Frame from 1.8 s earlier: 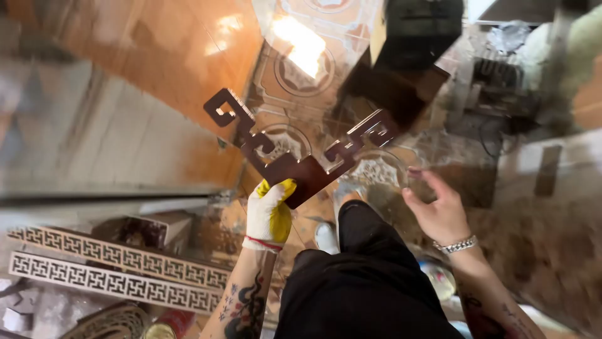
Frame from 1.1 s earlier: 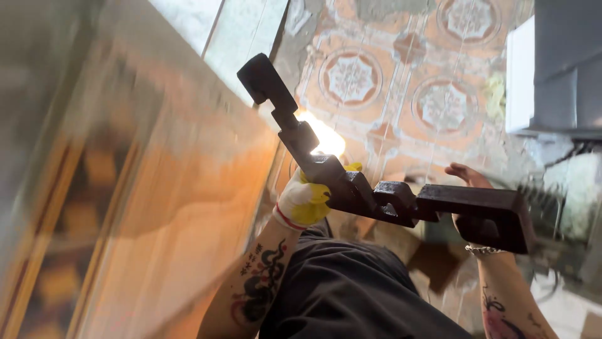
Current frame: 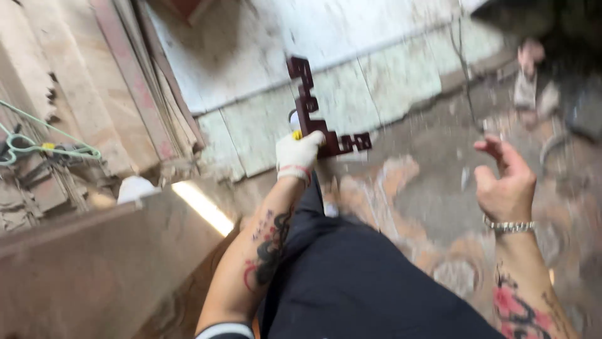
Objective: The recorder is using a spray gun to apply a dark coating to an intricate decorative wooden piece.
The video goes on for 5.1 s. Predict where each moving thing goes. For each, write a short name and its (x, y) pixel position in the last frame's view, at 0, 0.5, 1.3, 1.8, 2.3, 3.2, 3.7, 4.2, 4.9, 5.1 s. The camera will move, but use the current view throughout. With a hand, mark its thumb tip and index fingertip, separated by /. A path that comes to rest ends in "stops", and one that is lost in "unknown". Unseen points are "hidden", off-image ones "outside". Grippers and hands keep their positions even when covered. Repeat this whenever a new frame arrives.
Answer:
dark red glossy carved corner bracket: (322, 137) (254, 188) (401, 114) (443, 94) (360, 83) (339, 126) (271, 125) (271, 125) hidden hidden
left hand: (317, 139)/(316, 139) (280, 208)/(280, 205) (390, 125)/(389, 125) (421, 123)/(418, 123) (383, 105)/(381, 108) (374, 132)/(376, 135) (373, 167)/(377, 155) (326, 162)/(319, 146) (386, 136)/(392, 127) (389, 138)/(401, 138)
right hand: (485, 171)/(487, 140) (438, 137)/(418, 117) outside outside outside outside outside (421, 22)/(392, 30) (472, 14)/(434, 35) (496, 35)/(458, 52)

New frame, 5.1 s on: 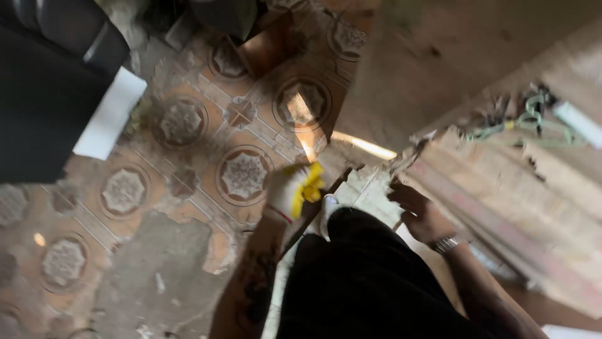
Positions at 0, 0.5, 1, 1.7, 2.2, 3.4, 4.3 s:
left hand: (313, 162)/(313, 168) (338, 139)/(334, 135) (306, 117)/(312, 117) (256, 144)/(266, 138) (234, 130)/(251, 121) outside unknown
right hand: (407, 216)/(393, 187) (382, 203)/(374, 188) (384, 164)/(384, 170) (370, 152)/(363, 136) (369, 131)/(368, 154) outside outside

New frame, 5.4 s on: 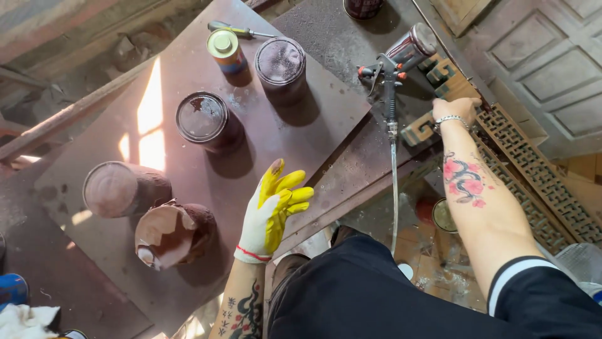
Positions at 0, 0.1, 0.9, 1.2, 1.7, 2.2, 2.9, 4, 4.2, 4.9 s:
unpainted carved wooden corner bracket: (459, 94) (456, 90) (474, 77) (512, 104) (255, 191) (159, 288) (80, 235) (107, 202) stops
spray gun with metal cup and hose: (390, 71) (390, 71) (390, 71) (390, 71) (390, 71) (390, 71) (390, 71) (390, 71) (390, 71) (376, 63)
left hand: (282, 196)/(282, 163) (274, 194)/(270, 163) (267, 201)/(268, 174) (264, 205)/(264, 177) (162, 290)/(185, 252) outside/(187, 318) (131, 305)/(116, 280) (105, 305)/(77, 302) (94, 330)/(89, 317) outside/(185, 325)
right hand: (439, 102)/(477, 105) (440, 102)/(474, 98) (459, 89)/(479, 91) (531, 88)/(519, 88) (308, 197)/(292, 164) (235, 238)/(218, 226) (196, 159)/(192, 163) (217, 144)/(227, 146) (370, 113)/(381, 107) (360, 72)/(359, 72)

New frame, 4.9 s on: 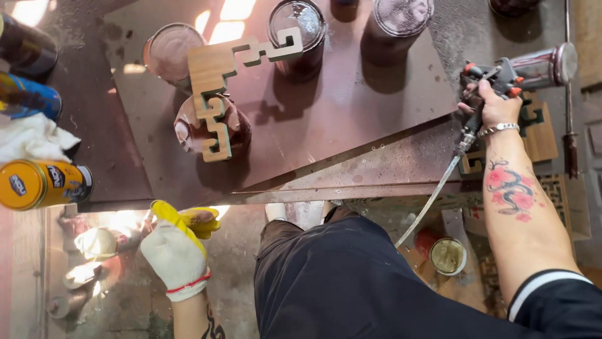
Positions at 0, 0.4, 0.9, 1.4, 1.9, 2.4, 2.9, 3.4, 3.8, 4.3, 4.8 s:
unpainted carved wooden corner bracket: (212, 66) (212, 66) (212, 66) (236, 60) (236, 55) (235, 56) (239, 53) (235, 54) (235, 56) (254, 61) (261, 70)
spray gun with metal cup and hose: (500, 79) (480, 99) (438, 139) (396, 147) (382, 156) (387, 156) (424, 138) (395, 148) (363, 151) (347, 149) (322, 155)
left hand: (167, 210)/(204, 217) (154, 208)/(190, 204) (200, 145)/(195, 114) (204, 80)/(234, 64) (202, 80)/(232, 64) (202, 82)/(232, 65) (203, 81)/(233, 64) (201, 78)/(230, 63) (199, 82)/(230, 64) (221, 83)/(249, 69) (246, 86)/(259, 78)

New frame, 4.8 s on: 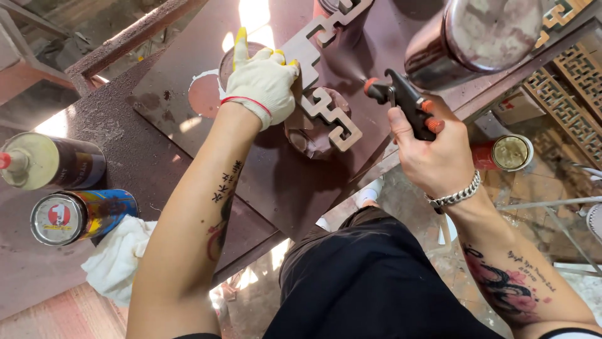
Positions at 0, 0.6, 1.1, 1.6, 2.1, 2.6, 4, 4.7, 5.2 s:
unpainted carved wooden corner bracket: (301, 55) (304, 53) (303, 50) (293, 49) (286, 58) (286, 63) (288, 59) (287, 61) (298, 78)
spray gun with metal cup and hose: (408, 99) (444, 91) (452, 72) (484, 31) (506, 10) (473, 40) (442, 59) (440, 76) (452, 72)
left hand: (285, 83)/(289, 71) (285, 84)/(293, 69) (284, 80)/(295, 63) (276, 86)/(283, 65) (266, 95)/(270, 79) (259, 101)/(269, 82) (261, 98)/(274, 74) (255, 100)/(275, 80) (250, 81)/(237, 39)
right hand: (393, 116)/(398, 113) (422, 108)/(428, 107) (429, 91)/(431, 95) (459, 52)/(459, 52) (486, 38)/(481, 31) (464, 64)/(460, 62) (435, 83)/(433, 80) (435, 100)/(435, 99) (446, 101)/(442, 95)

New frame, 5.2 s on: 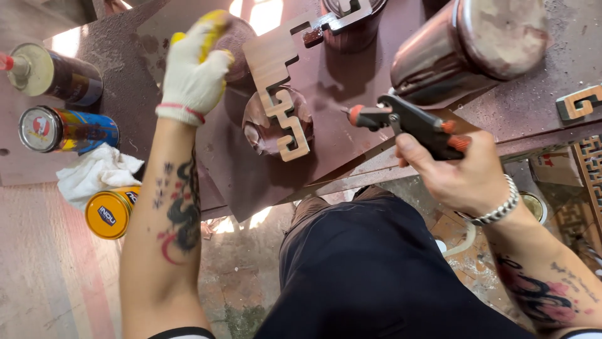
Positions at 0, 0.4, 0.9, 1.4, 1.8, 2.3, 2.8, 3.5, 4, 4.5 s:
spray gun with metal cup and hose: (416, 121) (429, 140) (434, 162) (438, 188) (454, 186) (458, 199) (430, 210) (383, 227) (362, 257) (349, 263)
left hand: (223, 62)/(223, 14) (225, 226)/(228, 206) (292, 295)/(297, 288) (305, 286)/(307, 278) (306, 291)/(309, 283) (303, 290)/(307, 282) (291, 289)/(298, 282) (229, 272)/(236, 263) (228, 266)/(237, 259) (228, 267)/(236, 259)
right hand: (399, 148)/(400, 140) (418, 167)/(417, 154) (428, 188)/(431, 181) (436, 210)/(432, 193) (445, 209)/(439, 183) (452, 223)/(448, 197) (425, 227)/(429, 199) (363, 233)/(373, 227) (342, 260)/(351, 257) (326, 266)/(343, 255)

